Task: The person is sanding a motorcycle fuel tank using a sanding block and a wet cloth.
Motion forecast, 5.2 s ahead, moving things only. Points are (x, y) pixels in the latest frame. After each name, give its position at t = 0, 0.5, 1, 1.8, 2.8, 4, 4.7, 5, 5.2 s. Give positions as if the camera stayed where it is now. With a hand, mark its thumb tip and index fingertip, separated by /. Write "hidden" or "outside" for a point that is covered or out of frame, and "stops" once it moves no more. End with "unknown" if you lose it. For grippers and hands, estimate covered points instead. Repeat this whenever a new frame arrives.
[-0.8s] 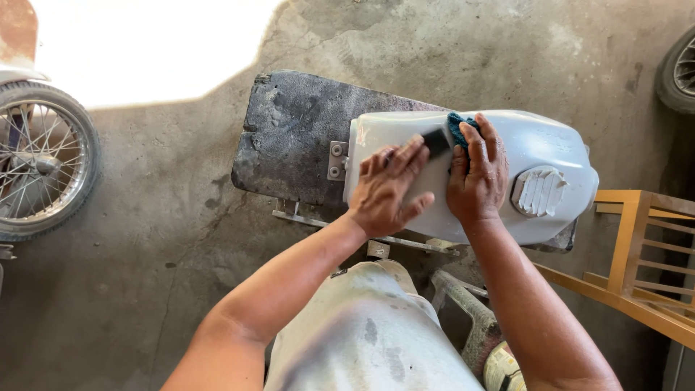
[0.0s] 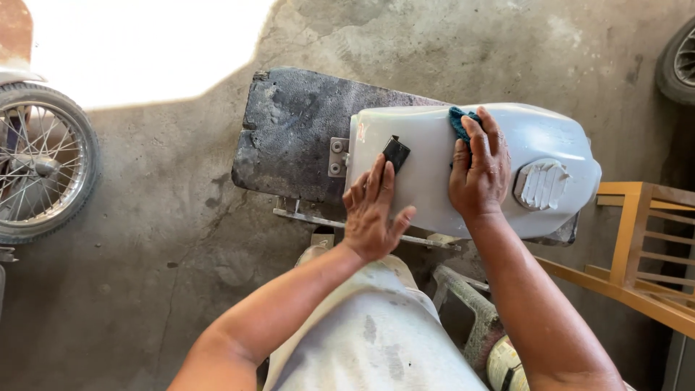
black sanding block: (394, 155) (363, 125) (366, 112) (369, 116) (497, 143) (487, 108) (384, 130) (385, 136) (426, 132)
blue wet cloth: (463, 123) (462, 121) (463, 122) (462, 125) (540, 116) (575, 109) (485, 113) (430, 157) (459, 151)
left hand: (408, 200)/(379, 153) (389, 155)/(358, 127) (392, 145)/(358, 119) (401, 156)/(366, 119) (511, 211)/(486, 149) (517, 160)/(468, 112) (399, 156)/(368, 132) (411, 186)/(377, 143) (433, 190)/(413, 133)
right hand: (461, 142)/(465, 119) (462, 141)/(466, 120) (463, 142)/(467, 121) (463, 145)/(467, 123) (542, 119)/(542, 102) (579, 116)/(579, 102) (480, 129)/(488, 98) (444, 189)/(438, 160) (451, 185)/(460, 155)

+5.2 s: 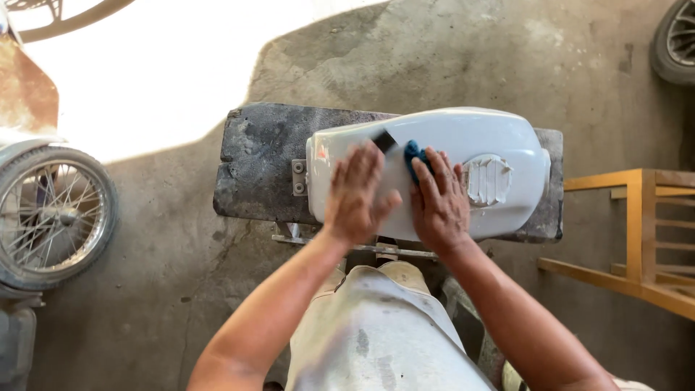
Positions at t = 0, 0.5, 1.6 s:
black sanding block: (382, 143) (406, 118) (331, 157)
blue wet cloth: (416, 156) (443, 209) (405, 150)
left hand: (395, 194)/(372, 145) (425, 178)/(409, 123) (351, 202)/(332, 164)
right hand: (415, 189)/(417, 160) (436, 228)/(445, 207) (401, 172)/(411, 143)

